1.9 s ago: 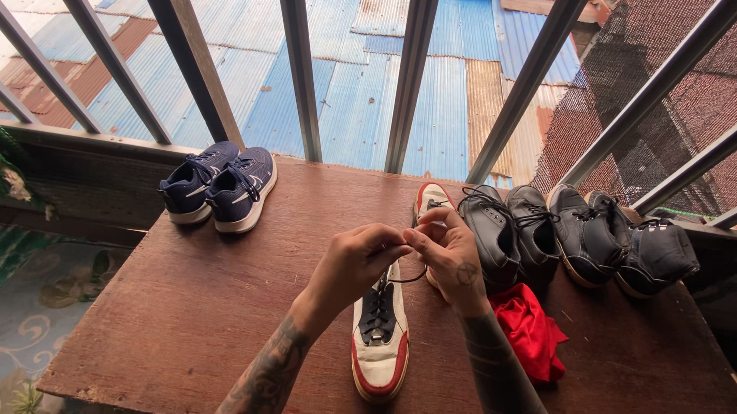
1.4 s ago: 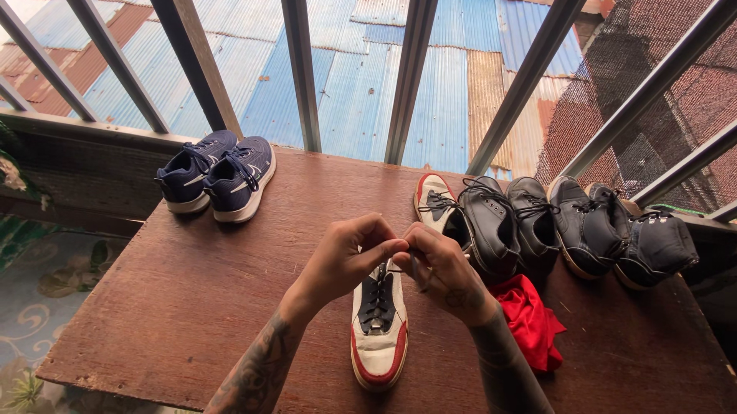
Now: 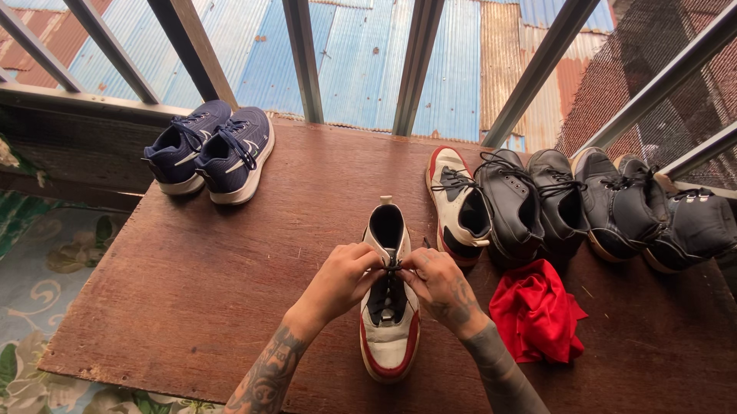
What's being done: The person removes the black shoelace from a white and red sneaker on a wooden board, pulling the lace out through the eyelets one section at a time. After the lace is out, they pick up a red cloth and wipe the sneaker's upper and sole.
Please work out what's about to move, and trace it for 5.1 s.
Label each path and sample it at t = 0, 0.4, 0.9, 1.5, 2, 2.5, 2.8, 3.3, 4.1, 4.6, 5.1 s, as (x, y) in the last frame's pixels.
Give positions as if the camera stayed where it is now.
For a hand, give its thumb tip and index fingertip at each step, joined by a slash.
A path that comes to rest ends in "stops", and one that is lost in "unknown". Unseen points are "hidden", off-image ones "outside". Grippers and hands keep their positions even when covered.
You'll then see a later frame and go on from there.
left hand: (384, 275)/(380, 270) (376, 267)/(372, 261) (339, 250)/(335, 251) (386, 269)/(384, 260) (366, 263)/(363, 267) (382, 276)/(388, 273) (382, 267)/(388, 262) (384, 261)/(391, 255) (388, 257)/(396, 254) (389, 258)/(386, 244) (396, 261)/(394, 255)
right hand: (400, 273)/(402, 267) (410, 268)/(409, 263) (435, 266)/(438, 262) (397, 270)/(402, 266) (411, 272)/(421, 273) (408, 267)/(406, 273) (406, 265)/(396, 257) (401, 257)/(396, 249) (401, 254)/(397, 242) (406, 261)/(393, 247) (406, 253)/(404, 243)

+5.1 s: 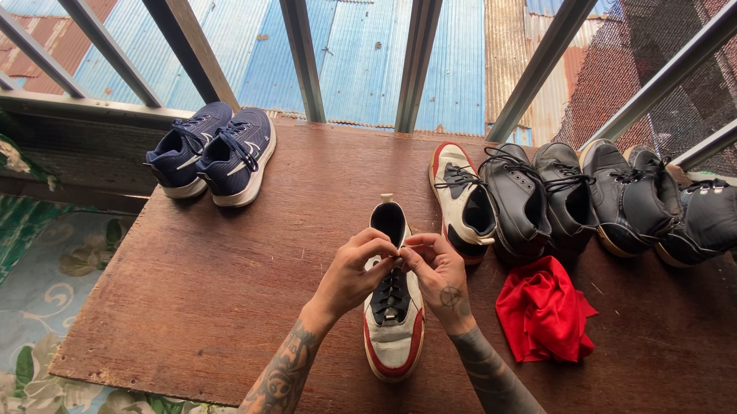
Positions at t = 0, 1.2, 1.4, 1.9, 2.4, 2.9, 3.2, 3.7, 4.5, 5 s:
black shoelace: (393, 276) (380, 280) (376, 279) (374, 268) stops
left hand: (397, 261)/(396, 255) (390, 257)/(390, 260) (391, 259)/(389, 262) (380, 251)/(380, 254) (368, 255)/(373, 259) (327, 251)/(323, 260) (319, 240)/(317, 249) (367, 255)/(386, 225) (359, 255)/(363, 250) (362, 240)/(385, 230)
right hand: (408, 252)/(405, 242) (398, 274)/(395, 262) (399, 269)/(403, 255) (394, 267)/(397, 257) (412, 270)/(411, 264) (455, 262)/(453, 262) (475, 260)/(474, 260) (418, 267)/(394, 227) (418, 259)/(410, 249) (412, 292)/(411, 237)

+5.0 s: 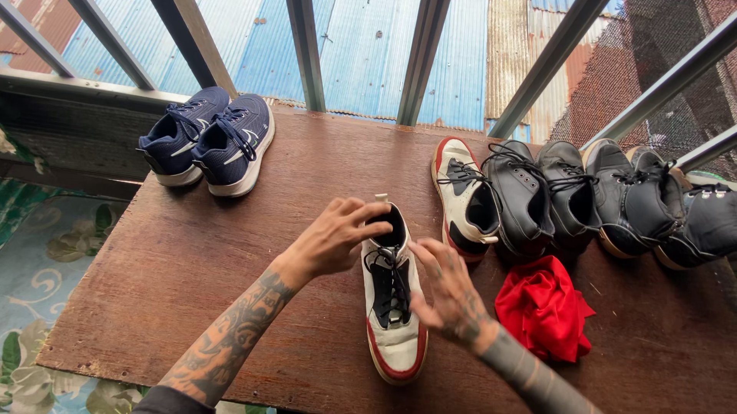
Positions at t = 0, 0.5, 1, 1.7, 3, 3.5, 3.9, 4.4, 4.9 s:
white and red sneaker: (391, 292) (370, 270) (370, 261) (354, 227) (301, 161) stops
white and red sneaker: (465, 197) (465, 197) (465, 197) (465, 197) (465, 197) (465, 197) (462, 199) (457, 215) (414, 310)
left hand: (362, 240)/(386, 230) (323, 258)/(329, 250) (353, 331)/(332, 277) (361, 292)/(323, 238) (313, 199)/(271, 157) (380, 197)/(367, 151) (460, 239)/(471, 212) (430, 218)/(447, 190) (420, 279)/(418, 257)
right hand: (413, 294)/(414, 239) (399, 330)/(398, 258) (411, 216)/(402, 198) (371, 171)/(377, 170) (314, 127)/(330, 120) (376, 152)/(386, 137) (483, 205)/(489, 186) (497, 208)/(481, 191) (437, 246)/(425, 252)

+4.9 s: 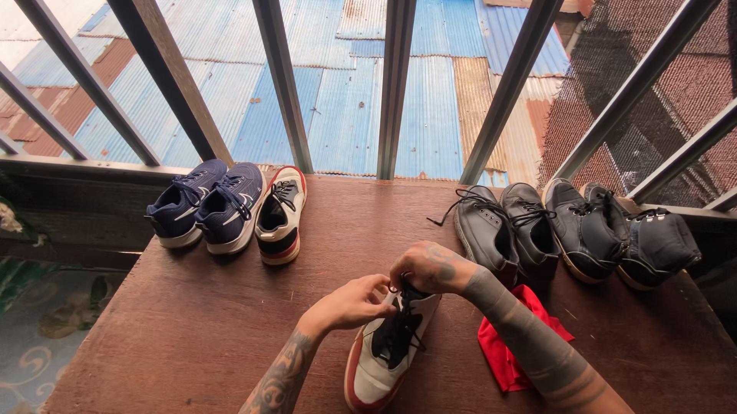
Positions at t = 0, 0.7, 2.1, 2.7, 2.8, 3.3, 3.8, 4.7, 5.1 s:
white and red sneaker: (391, 342) (385, 330) stops
black shoelace: (398, 328) (398, 328) (389, 299) (390, 302) (389, 305) (390, 304) (388, 309) (388, 307) (388, 298)
left hand: (393, 310)/(392, 289) (365, 295)/(366, 265) (345, 266)/(344, 267) (290, 257)/(289, 263) (263, 252)/(262, 258) (385, 299)/(387, 288) (384, 304)/(384, 296) (377, 293)/(377, 284) (333, 277)/(331, 258)
right hand: (406, 278)/(396, 284) (405, 290)/(407, 287) (394, 317)/(412, 312) (477, 288)/(479, 297) (511, 290)/(515, 300) (405, 305)/(398, 286) (396, 298)/(398, 294) (413, 318)/(414, 308) (501, 267)/(503, 290)

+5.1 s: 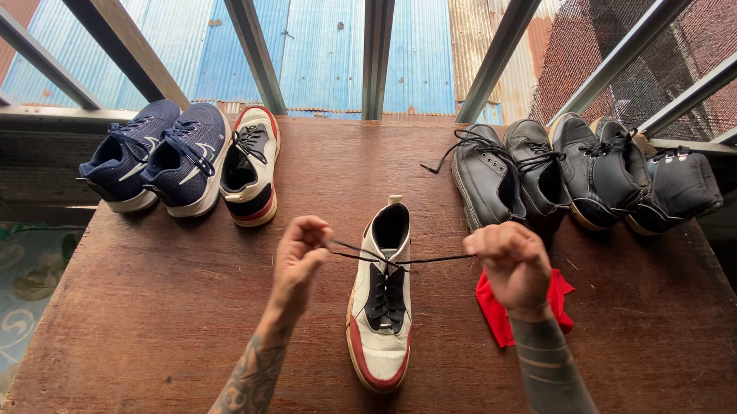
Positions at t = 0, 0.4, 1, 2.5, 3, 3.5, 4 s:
black shoelace: (386, 268) (386, 266) (386, 278) (388, 284) (373, 289) (369, 286) (387, 284)
left hand: (326, 251)/(323, 231) (250, 249)/(240, 225) (376, 267)/(389, 255) (382, 287)/(392, 263) (329, 287)/(332, 294) (284, 272)/(291, 279) (358, 286)/(385, 255)
right hand: (514, 235)/(513, 259) (457, 248)/(463, 247) (395, 275)/(401, 259) (411, 289)/(386, 268) (373, 264)/(359, 262) (383, 258)/(382, 249) (407, 274)/(406, 279)

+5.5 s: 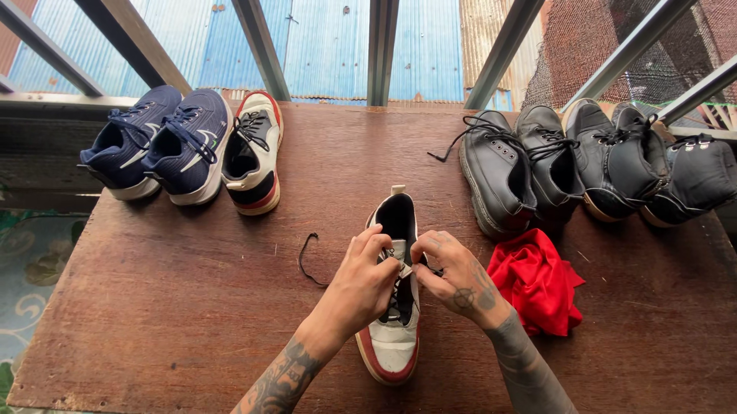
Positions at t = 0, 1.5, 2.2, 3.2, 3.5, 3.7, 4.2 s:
black shoelace: (398, 276) (375, 275) (373, 273) (369, 274) (371, 272) (377, 272) (399, 269)
left hand: (395, 275)/(396, 269) (293, 279)/(296, 292) (281, 286)/(296, 286) (237, 273)/(255, 282) (280, 259)/(290, 270) (312, 266)/(312, 259) (393, 276)/(391, 267)
right hand: (416, 268)/(418, 259) (416, 265)/(404, 258) (416, 267)/(405, 257) (416, 267)/(402, 257) (411, 266)/(400, 256) (408, 282)/(399, 248) (410, 271)/(412, 233)

